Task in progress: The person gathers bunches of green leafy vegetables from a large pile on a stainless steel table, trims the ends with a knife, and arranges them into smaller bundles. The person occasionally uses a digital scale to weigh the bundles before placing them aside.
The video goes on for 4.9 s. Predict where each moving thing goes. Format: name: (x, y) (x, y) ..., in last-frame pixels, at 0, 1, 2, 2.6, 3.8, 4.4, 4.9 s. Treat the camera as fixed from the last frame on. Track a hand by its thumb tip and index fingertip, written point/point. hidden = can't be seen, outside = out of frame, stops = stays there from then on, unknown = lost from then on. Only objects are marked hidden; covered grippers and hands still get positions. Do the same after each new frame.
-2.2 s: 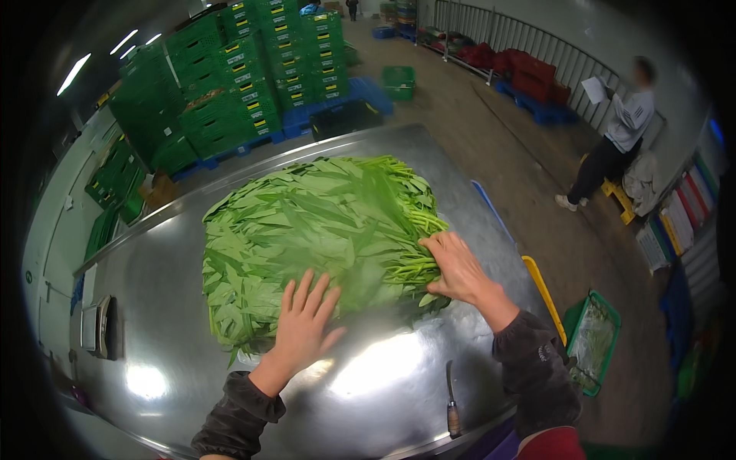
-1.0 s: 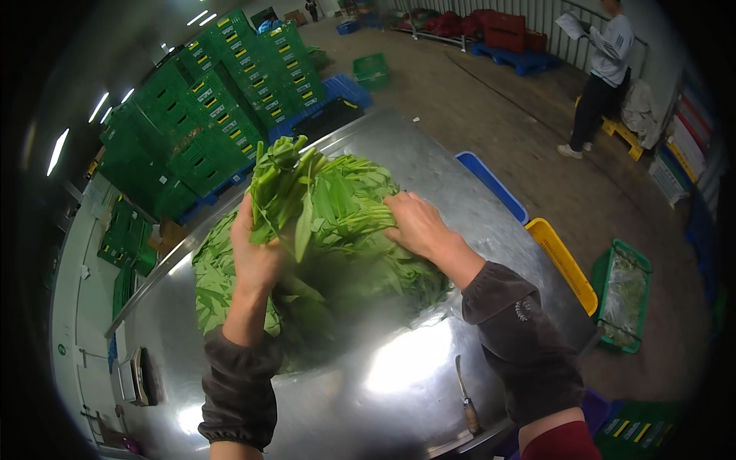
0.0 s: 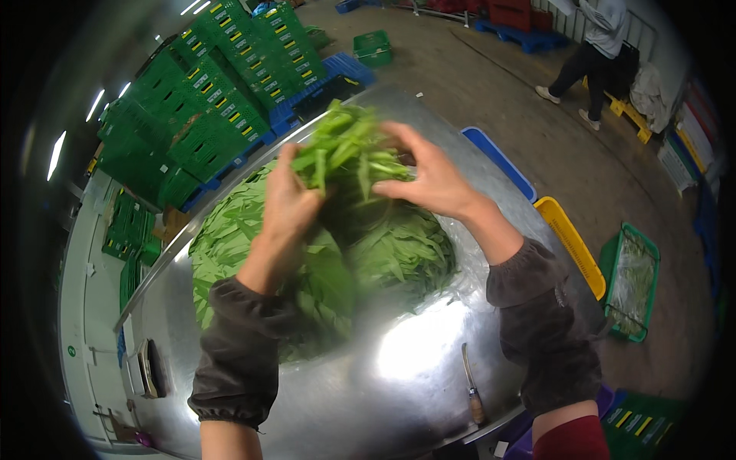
bunch of leafy greens: (331, 190) (315, 178) (334, 188) (273, 187) (315, 185) (318, 189) (241, 183)
left hand: (336, 188)/(317, 152) (322, 181)/(304, 133) (332, 175)/(318, 142) (274, 180)/(265, 148) (319, 191)/(306, 132) (330, 187)/(297, 125) (247, 197)/(209, 155)
right hand: (380, 190)/(378, 130) (355, 157)/(344, 137) (355, 180)/(360, 166) (357, 149)/(357, 122) (354, 210)/(356, 183) (388, 163)/(373, 171) (336, 184)/(327, 162)

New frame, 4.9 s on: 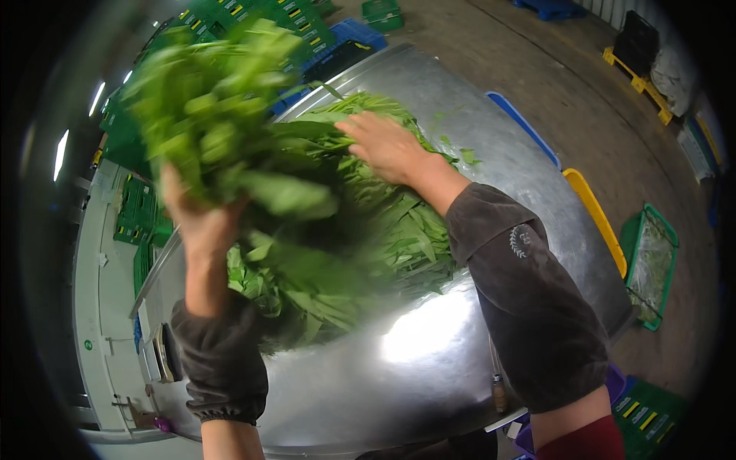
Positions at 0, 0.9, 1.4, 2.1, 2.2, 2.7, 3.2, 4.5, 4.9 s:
bunch of leafy greens: (236, 155) (266, 404) (273, 404) (279, 393) (277, 393) (280, 395) (268, 399) (287, 399) (262, 404)
curved knife with wooden handle: (497, 374) (495, 373) (372, 419) (315, 406) (314, 405) (323, 394) (381, 405) stops
left hand: (245, 171)/(196, 127) (282, 410)/(280, 387) (321, 420)/(303, 392) (320, 395)/(302, 381) (319, 396)/(302, 382) (321, 397)/(302, 381) (312, 409)/(287, 378) (288, 418)/(259, 396) (254, 418)/(229, 398)
right hand: (351, 150)/(340, 124) (503, 384)/(522, 371) (388, 421)/(390, 414) (327, 418)/(339, 415) (326, 417)/(338, 416) (332, 403)/(345, 402) (388, 411)/(404, 406) (286, 422)/(294, 423) (354, 422)/(354, 420)

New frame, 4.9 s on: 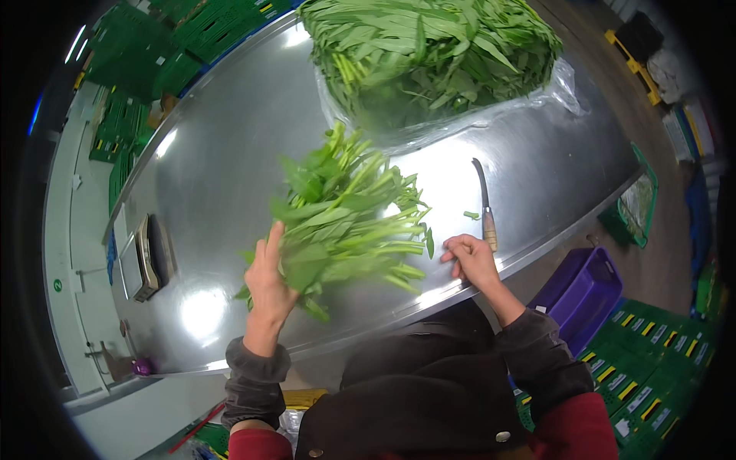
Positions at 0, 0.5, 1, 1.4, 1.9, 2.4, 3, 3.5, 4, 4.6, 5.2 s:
bunch of leafy greens: (336, 228) (334, 248) (341, 265) (343, 269) (348, 267) (345, 267) (337, 261) (328, 268) (317, 276) (319, 285) (311, 285)
left hand: (311, 265)/(286, 221) (297, 270)/(313, 228) (303, 306)/(305, 255) (304, 304)/(299, 259) (314, 302)/(284, 265) (315, 301)/(280, 262) (312, 291)/(269, 253) (322, 320)/(313, 281) (311, 332)/(310, 302) (311, 337)/(311, 309) (303, 348)/(316, 319)
right hand: (447, 247)/(442, 249) (437, 249)/(432, 248) (392, 230)/(395, 190) (392, 201)/(398, 195) (406, 226)/(397, 197) (423, 200)/(423, 193) (403, 208)/(408, 193) (397, 219)/(396, 192) (420, 196)/(418, 185) (445, 178)/(437, 162) (426, 187)/(422, 188)

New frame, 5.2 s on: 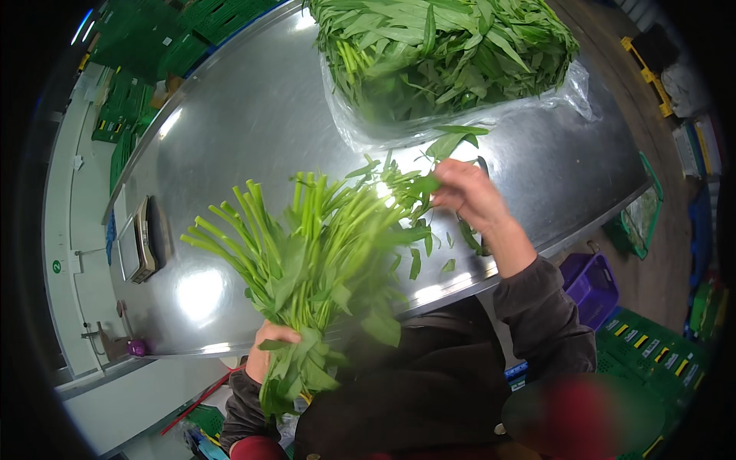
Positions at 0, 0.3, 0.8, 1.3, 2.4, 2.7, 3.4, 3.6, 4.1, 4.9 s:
bunch of leafy greens: (305, 276) (313, 276) (296, 278) (295, 281) (323, 287) (330, 285) (342, 296) (344, 295) (323, 288) (335, 289)
left hand: (294, 340)/(308, 310) (296, 337)/(314, 311) (283, 338)/(307, 317) (279, 337)/(308, 319) (322, 336)/(325, 288) (323, 336)/(324, 284) (326, 341)/(327, 298) (322, 347)/(320, 305) (317, 333)/(313, 280) (324, 342)/(327, 288)
right hand: (426, 184)/(422, 184) (390, 213)/(378, 195) (418, 199)/(418, 194) (415, 190)/(405, 186) (380, 238)/(369, 220) (400, 208)/(396, 200) (381, 240)/(380, 212) (420, 178)/(412, 177) (386, 236)/(385, 218) (431, 218)/(432, 199)

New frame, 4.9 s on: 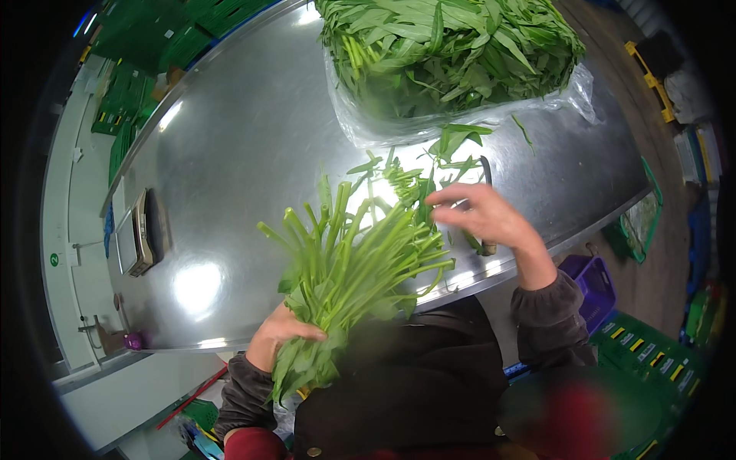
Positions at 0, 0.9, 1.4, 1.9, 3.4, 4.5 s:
bunch of leafy greens: (336, 285) (329, 290) (324, 292) (323, 292) (346, 270) (312, 294)
left hand: (323, 339)/(327, 284) (321, 343)/(323, 289) (311, 344)/(312, 293) (307, 348)/(310, 299) (320, 298)/(304, 260) (288, 310)/(271, 282)
right hand: (435, 216)/(436, 197) (445, 195)/(438, 189) (435, 210)/(435, 200) (415, 251)/(397, 209) (393, 260)/(382, 226) (364, 263)/(372, 269)

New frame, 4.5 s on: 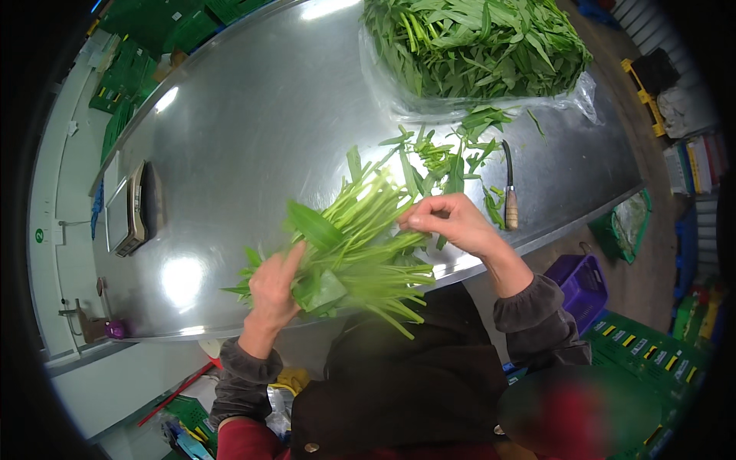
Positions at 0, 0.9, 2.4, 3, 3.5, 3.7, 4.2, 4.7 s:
bunch of leafy greens: (343, 259) (384, 239) (303, 270) (303, 270) (303, 273) (305, 273) (305, 271) (312, 271)
left hand: (312, 279)/(301, 243) (331, 270)/(337, 231) (269, 285)/(267, 260) (259, 286)/(271, 260) (263, 287)/(275, 260) (269, 286)/(277, 260) (266, 285)/(276, 259) (261, 286)/(267, 274)
right hand: (409, 221)/(415, 229) (447, 180)/(438, 172) (390, 181)/(385, 172) (392, 169)/(392, 174) (346, 228)/(349, 222) (349, 239)/(348, 229) (356, 247)/(357, 237) (377, 196)/(372, 202)

